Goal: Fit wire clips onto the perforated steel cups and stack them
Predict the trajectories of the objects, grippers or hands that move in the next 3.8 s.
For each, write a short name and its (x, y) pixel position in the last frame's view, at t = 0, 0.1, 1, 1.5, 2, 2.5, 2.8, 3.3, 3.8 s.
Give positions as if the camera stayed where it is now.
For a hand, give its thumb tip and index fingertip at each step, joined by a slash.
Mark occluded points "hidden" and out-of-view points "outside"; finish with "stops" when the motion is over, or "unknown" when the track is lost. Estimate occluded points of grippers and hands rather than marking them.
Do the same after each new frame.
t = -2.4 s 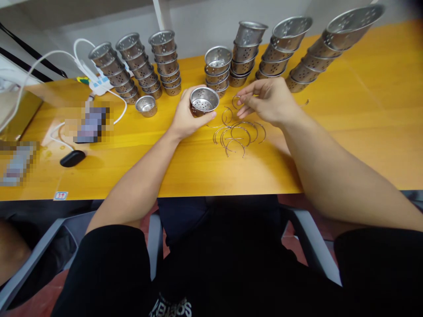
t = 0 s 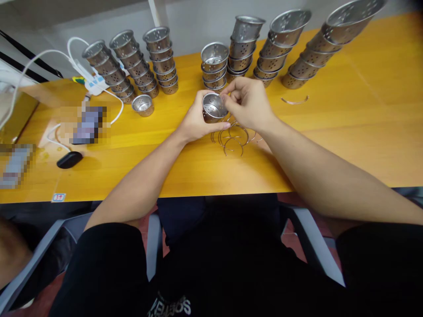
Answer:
perforated steel cup: (215, 108) (215, 108) (212, 109) (212, 109) (208, 104) (209, 104) (203, 98) (201, 42) (210, 46)
left hand: (225, 129)/(216, 94) (227, 130)/(217, 95) (223, 126)/(217, 100) (223, 125)/(217, 100) (219, 118)/(210, 92) (220, 114)/(212, 88) (212, 107)/(202, 81) (205, 61)/(190, 37) (207, 64)/(204, 38)
right hand: (206, 101)/(221, 100) (207, 103)/(221, 100) (221, 118)/(226, 108) (212, 119)/(223, 108) (215, 112)/(215, 109) (211, 121)/(207, 112) (220, 97)/(223, 90) (223, 95)/(227, 96) (220, 97)/(223, 95)

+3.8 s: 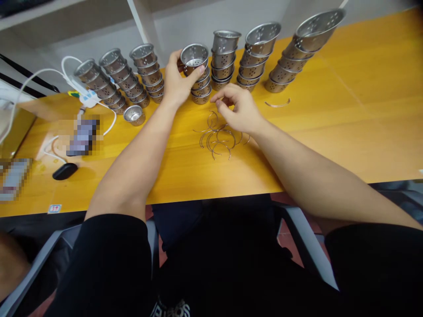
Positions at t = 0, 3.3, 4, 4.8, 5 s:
perforated steel cup: (194, 59) (189, 51) stops
perforated steel cup: (134, 115) (165, 117) (171, 116) (168, 113) (180, 114)
curved wire clip: hidden hidden (220, 127) (216, 111) (214, 105)
left hand: (194, 75)/(189, 52) (171, 129)/(164, 105) (179, 128)/(167, 98) (179, 122)/(169, 104) (197, 124)/(183, 109)
right hand: (205, 106)/(208, 104) (221, 126)/(221, 126) (225, 130)/(224, 130) (217, 115)/(219, 113) (208, 106)/(216, 106)

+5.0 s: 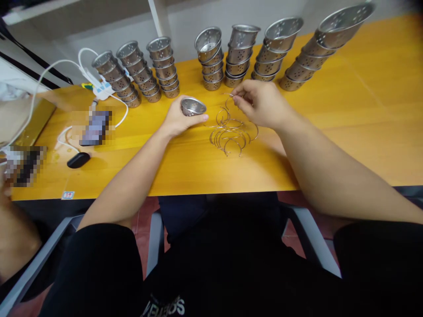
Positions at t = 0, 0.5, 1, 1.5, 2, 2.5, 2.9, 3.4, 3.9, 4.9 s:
perforated steel cup: (192, 108) (204, 103) (208, 104) (208, 102) (202, 104) (209, 107) (218, 110) (219, 110) (215, 111) (210, 108)
curved wire clip: (228, 100) (227, 101) (231, 99) (233, 97) (230, 96) (227, 100) (224, 103) (222, 104) (220, 107) hidden
left hand: (209, 119)/(195, 103) (214, 119)/(202, 94) (214, 123)/(204, 93) (212, 122)/(204, 93) (217, 116)/(204, 98) (220, 124)/(209, 97) (228, 128)/(217, 98) (229, 125)/(220, 102) (227, 125)/(218, 102) (223, 117)/(212, 98)
right hand: (223, 100)/(230, 101) (223, 100)/(229, 103) (221, 102)/(236, 95) (222, 104)/(240, 93) (223, 103)/(235, 97) (217, 105)/(229, 99) (213, 109)/(223, 105) (212, 102)/(222, 102) (215, 114)/(227, 106) (217, 108)/(218, 106)

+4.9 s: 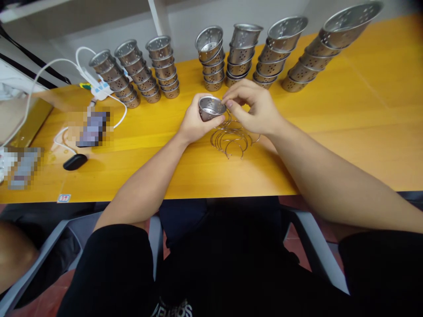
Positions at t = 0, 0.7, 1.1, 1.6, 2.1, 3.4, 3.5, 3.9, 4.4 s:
perforated steel cup: (211, 109) (202, 103) (192, 99) (200, 99) (205, 97) stops
perforated steel cup: (159, 48) (159, 48) (159, 48) (159, 48) (159, 48) (159, 48) (159, 48) (163, 42) (193, 26)
perforated steel cup: (163, 63) (163, 63) (163, 63) (163, 63) (163, 63) (163, 63) (163, 63) (168, 57) (199, 43)
perforated steel cup: (166, 73) (166, 73) (166, 73) (166, 73) (166, 73) (166, 73) (166, 73) (172, 68) (204, 58)
left hand: (224, 118)/(213, 99) (216, 115)/(202, 97) (201, 108)/(188, 92) (196, 111)/(188, 93) (199, 113)/(197, 98) (170, 66)/(168, 41) (162, 70)/(158, 34) (207, 68)/(184, 41) (189, 63)/(185, 57)
right hand: (219, 109)/(219, 107) (218, 114)/(210, 108) (213, 117)/(215, 111) (213, 118)/(216, 114) (213, 118)/(215, 115) (215, 119)/(215, 117) (216, 118)/(216, 117) (217, 117)/(217, 116) (217, 113)/(216, 96)

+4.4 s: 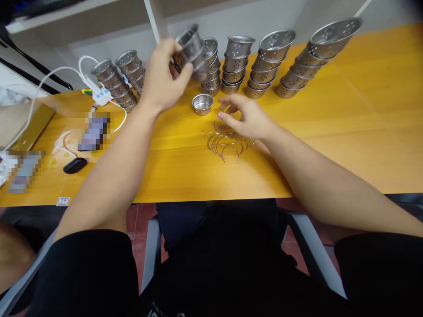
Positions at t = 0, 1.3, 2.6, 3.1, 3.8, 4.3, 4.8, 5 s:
perforated steel cup: (189, 41) (216, 114) (252, 114) stops
perforated steel cup: (194, 55) (206, 116) (215, 119) (259, 98) (265, 99) (270, 100) stops
perforated steel cup: (199, 70) (199, 121) (207, 123) (182, 108) (186, 108) (189, 109) stops
curved wire clip: hidden hidden hidden hidden hidden (222, 131) (222, 126) (224, 122)
left hand: (186, 72)/(182, 67) (214, 136)/(208, 106) (222, 139)/(213, 105) (196, 117)/(179, 95) (198, 119)/(184, 98) (200, 121)/(188, 99) stops
right hand: (213, 119)/(212, 103) (205, 129)/(205, 100) (203, 134)/(203, 106) (248, 107)/(251, 88) (244, 100)/(247, 88) (227, 132)/(221, 133) (225, 131)/(224, 131) (228, 121)/(223, 121)

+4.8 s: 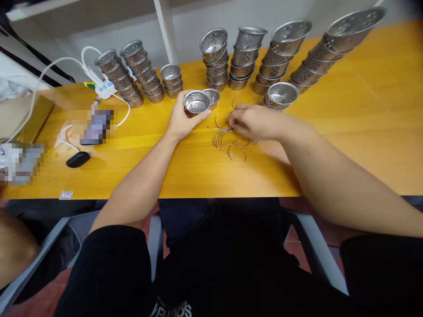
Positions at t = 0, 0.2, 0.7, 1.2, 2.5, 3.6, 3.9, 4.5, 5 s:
perforated steel cup: (212, 98) (212, 98) (212, 98) (212, 98) (212, 98) (212, 98) (212, 98) (209, 103) (207, 106)
perforated steel cup: (196, 104) (197, 103) (197, 104) (200, 106) (219, 115) (214, 113) (209, 110) (211, 104) (226, 87)
curved wire clip: (228, 122) (231, 117) (237, 104) (236, 100) (224, 107) (221, 107) hidden hidden hidden
left hand: (209, 116)/(197, 94) (208, 118)/(195, 93) (202, 115)/(196, 92) (205, 123)/(199, 94) (231, 128)/(221, 104) (227, 124)/(217, 101) (225, 118)/(212, 97) (220, 120)/(206, 91) (209, 123)/(204, 105)
right hand: (232, 127)/(231, 128) (235, 116)/(230, 117) (226, 102)/(227, 104) (225, 100)/(224, 100) (213, 107)/(220, 108) (214, 113)/(219, 103) (214, 117)/(217, 113) (212, 119)/(216, 112) (221, 104)/(226, 97)

